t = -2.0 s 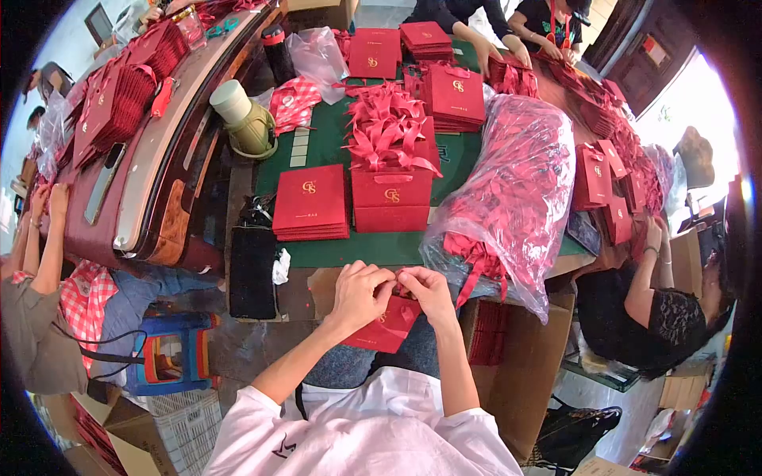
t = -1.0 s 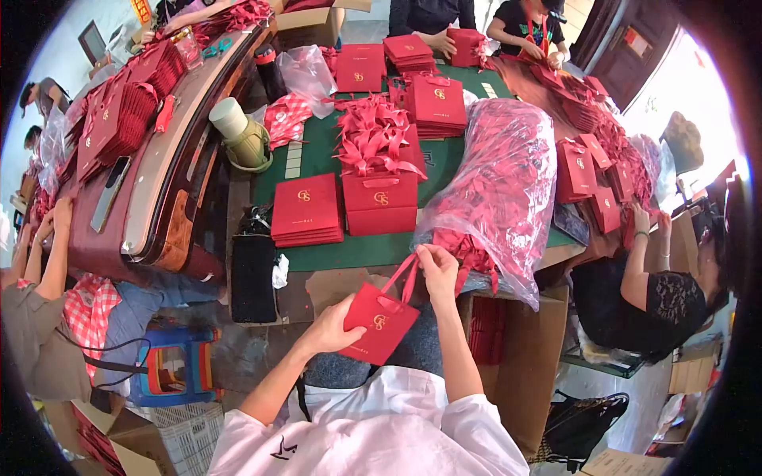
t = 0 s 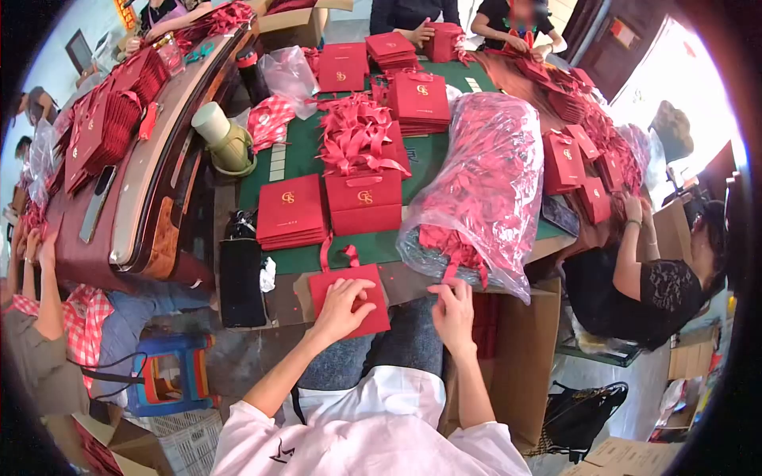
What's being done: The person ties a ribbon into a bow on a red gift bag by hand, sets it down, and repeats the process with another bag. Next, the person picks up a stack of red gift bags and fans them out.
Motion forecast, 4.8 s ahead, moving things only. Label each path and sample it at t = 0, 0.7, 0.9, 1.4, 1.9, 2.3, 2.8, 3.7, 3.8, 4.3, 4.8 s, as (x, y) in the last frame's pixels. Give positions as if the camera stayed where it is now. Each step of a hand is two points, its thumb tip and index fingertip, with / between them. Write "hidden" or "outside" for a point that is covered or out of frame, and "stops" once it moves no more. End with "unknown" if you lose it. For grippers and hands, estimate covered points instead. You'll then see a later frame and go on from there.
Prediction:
red gift bag with gold logo: (350, 302) (354, 304) (355, 303) (352, 308) (347, 305) (350, 305) (353, 308) (363, 311) (364, 311) (362, 303) (361, 299)
red ribbon: (449, 274) (407, 272) (401, 269) (409, 271) (359, 306) (359, 299) (353, 283) (365, 294) (366, 293) (365, 280) (366, 276)
left hand: (372, 307)/(370, 286) (356, 289)/(350, 272) (356, 289)/(352, 272) (348, 284)/(349, 273) (346, 281)/(347, 270) (349, 282)/(349, 272) (348, 282)/(349, 272) (363, 288)/(364, 284) (365, 289)/(366, 286) (371, 282)/(364, 279) (366, 265)/(362, 262)
right hand: (442, 305)/(435, 289) (375, 316)/(388, 311) (340, 337)/(347, 328) (367, 291)/(369, 284) (363, 285)/(365, 279) (361, 285)/(366, 282) (362, 282)/(365, 276) (375, 280)/(375, 279) (375, 279)/(373, 277) (395, 248)/(396, 250) (372, 294)/(381, 292)

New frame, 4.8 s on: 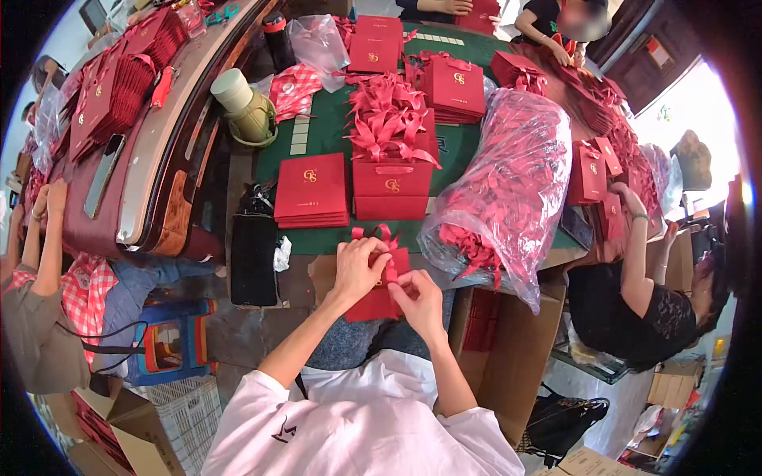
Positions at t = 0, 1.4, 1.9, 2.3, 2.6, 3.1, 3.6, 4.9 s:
red gift bag with gold logo: (377, 289) (386, 284) (382, 285) (384, 286) (384, 287) (388, 287) (385, 293) (387, 310)
red ribbon: (371, 232) (387, 235) (389, 235) (388, 236) (386, 236) (384, 236) (384, 242) (387, 253)
red ribbon: (391, 274) (370, 285) (375, 270) (375, 273) (374, 274) (372, 287) (379, 276) (395, 294)
left hand: (386, 256)/(382, 252) (359, 286)/(360, 274) (361, 265)/(364, 252) (364, 265)/(365, 259) (365, 266)/(364, 262) (364, 268)/(363, 263) (373, 279)/(369, 270) (374, 274)/(367, 269)
right hand: (390, 286)/(398, 285) (369, 290)/(374, 280) (379, 269)/(385, 268) (377, 271)/(383, 271) (375, 272)/(383, 275) (378, 275)/(383, 272) (388, 265)/(387, 261) (423, 249)/(427, 250)

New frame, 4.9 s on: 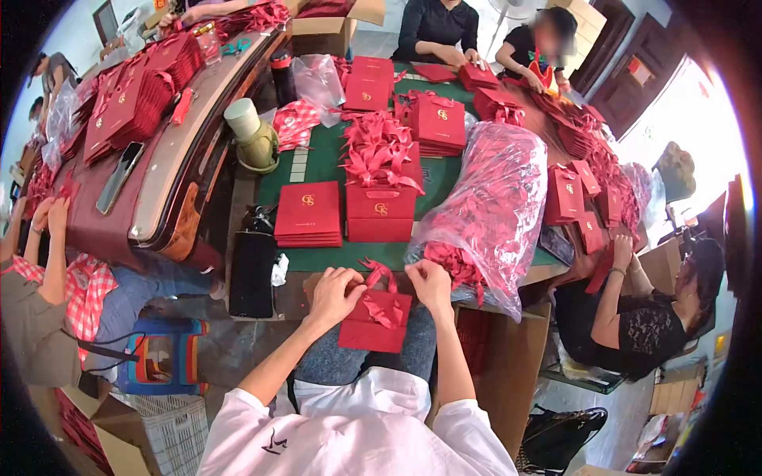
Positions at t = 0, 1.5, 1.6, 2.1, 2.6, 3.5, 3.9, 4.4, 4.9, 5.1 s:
red gift bag with gold logo: (376, 321) (377, 317) (378, 317) (381, 305) (379, 328) (383, 212) (385, 218) stops
red gift bag with gold logo: (308, 208) (308, 208) (308, 208) (308, 208) (308, 208) (308, 208) (308, 208) (312, 216) (331, 282) (355, 300)
red ribbon: (376, 269) (376, 264) (376, 264) (391, 267) (399, 273) hidden hidden hidden hidden hidden
red ribbon: (383, 307) (386, 304) (387, 304) (398, 296) (388, 276) hidden hidden hidden hidden hidden
red ribbon: hidden hidden hidden hidden hidden hidden hidden (458, 281) (442, 286) (421, 292)
left hand: (364, 288)/(358, 283) (380, 281)/(377, 278) (382, 282)/(379, 277) (374, 311)/(371, 284) (365, 335)/(363, 303) (372, 221)/(347, 195) (351, 230)/(342, 195) (305, 250)/(317, 220) (330, 315)/(345, 303) (355, 334)/(366, 319)
right hand: (408, 265)/(413, 268) (387, 276)/(387, 274) (388, 274)/(386, 273) (409, 263)/(407, 264) (419, 252)/(416, 251) (409, 288)/(409, 282) (419, 293)/(419, 286) (446, 298)/(448, 291) (424, 305)/(428, 303) (395, 313)/(399, 309)

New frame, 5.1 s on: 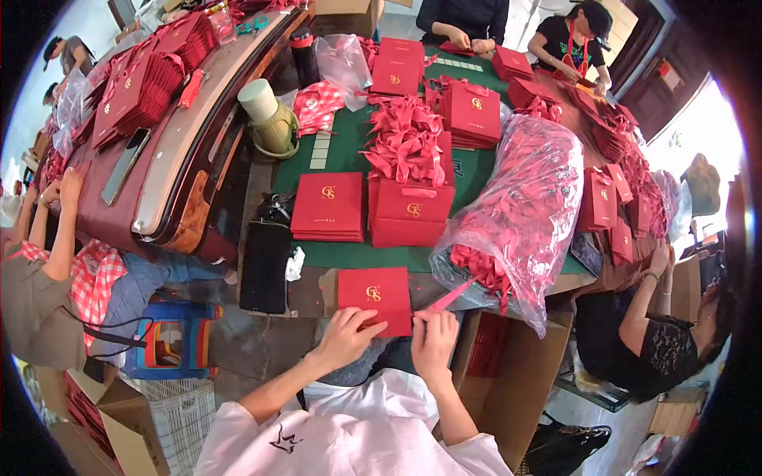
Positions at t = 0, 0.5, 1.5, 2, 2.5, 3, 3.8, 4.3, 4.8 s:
red gift bag with gold logo: (374, 302) (381, 303) (386, 308) (391, 307) (391, 306) (387, 312) (383, 312) (388, 314) (387, 304)
red ribbon: (445, 300) (420, 301) (454, 297) (455, 295) (454, 293) (452, 295) (417, 325) (416, 301) (412, 291)
left hand: (371, 338)/(383, 324) (378, 293)/(376, 269) (384, 294)/(388, 278) (384, 297)/(396, 282) (384, 291)/(395, 282) (387, 295)/(393, 284) (403, 311)/(404, 306) (399, 302)/(397, 295) (401, 281)/(398, 270)
right hand: (416, 320)/(420, 317) (377, 325)/(381, 320) (402, 290)/(405, 290) (403, 290)/(407, 289) (402, 290)/(405, 290) (401, 289)/(405, 285) (415, 300)/(410, 294) (433, 272)/(434, 268) (414, 301)/(417, 304)

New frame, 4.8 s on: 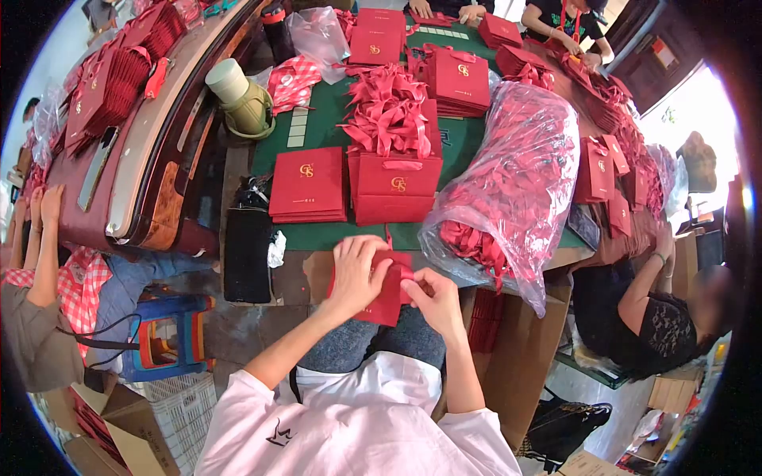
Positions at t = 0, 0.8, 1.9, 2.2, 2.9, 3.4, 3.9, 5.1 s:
red gift bag with gold logo: (375, 288) (369, 282) (366, 287) (365, 289) (366, 298) (365, 298) (367, 303) (369, 309)
red ribbon: (401, 273) (399, 290) (407, 268) (409, 272) (414, 273) (411, 276) (411, 289) (386, 304)
left hand: (388, 262)/(385, 250) (358, 294)/(359, 288) (353, 261)/(353, 250) (349, 260)/(349, 257) (353, 266)/(352, 265) (353, 268)/(352, 267) (353, 284)/(350, 278) (355, 280)/(356, 273)
right hand: (404, 283)/(407, 286) (427, 277)/(434, 273) (371, 268)/(375, 266) (368, 272)/(372, 268) (371, 279)/(376, 278) (361, 283)/(367, 281) (358, 290)/(364, 279) (390, 250)/(394, 248)

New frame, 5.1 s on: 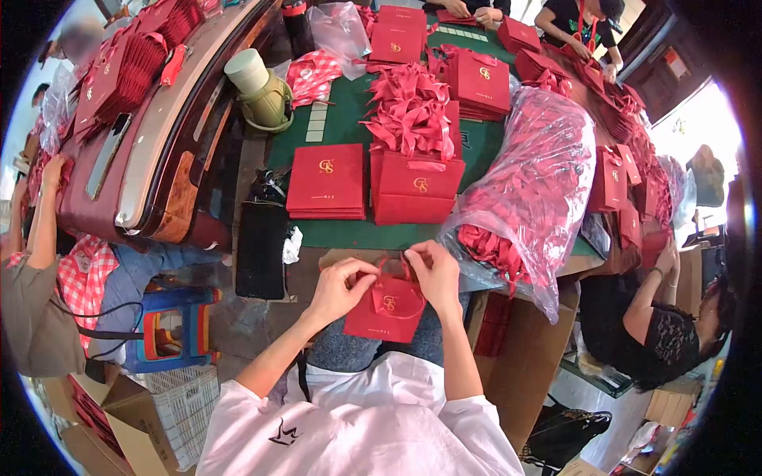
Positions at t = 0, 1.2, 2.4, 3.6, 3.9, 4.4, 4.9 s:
red gift bag with gold logo: (386, 309) (390, 309) (395, 311) (377, 290) (380, 292) (382, 297) (383, 302)
red ribbon: (402, 305) (402, 303) (428, 258) (384, 238) (385, 237) (383, 243) (388, 249)
red ribbon: hidden hidden hidden hidden (490, 249) (484, 261) (454, 278)
left hand: (373, 280)/(374, 272) (397, 268)/(390, 263) (378, 318)/(382, 288) (412, 306)/(404, 285) (389, 273)/(391, 254) (389, 280)/(386, 264) (391, 282)/(392, 268)
right hand: (409, 251)/(413, 249) (405, 264)/(402, 261) (457, 237)/(454, 233) (476, 261)/(479, 253) (476, 259)/(480, 253) (457, 275)/(462, 272) (405, 287)/(409, 283)

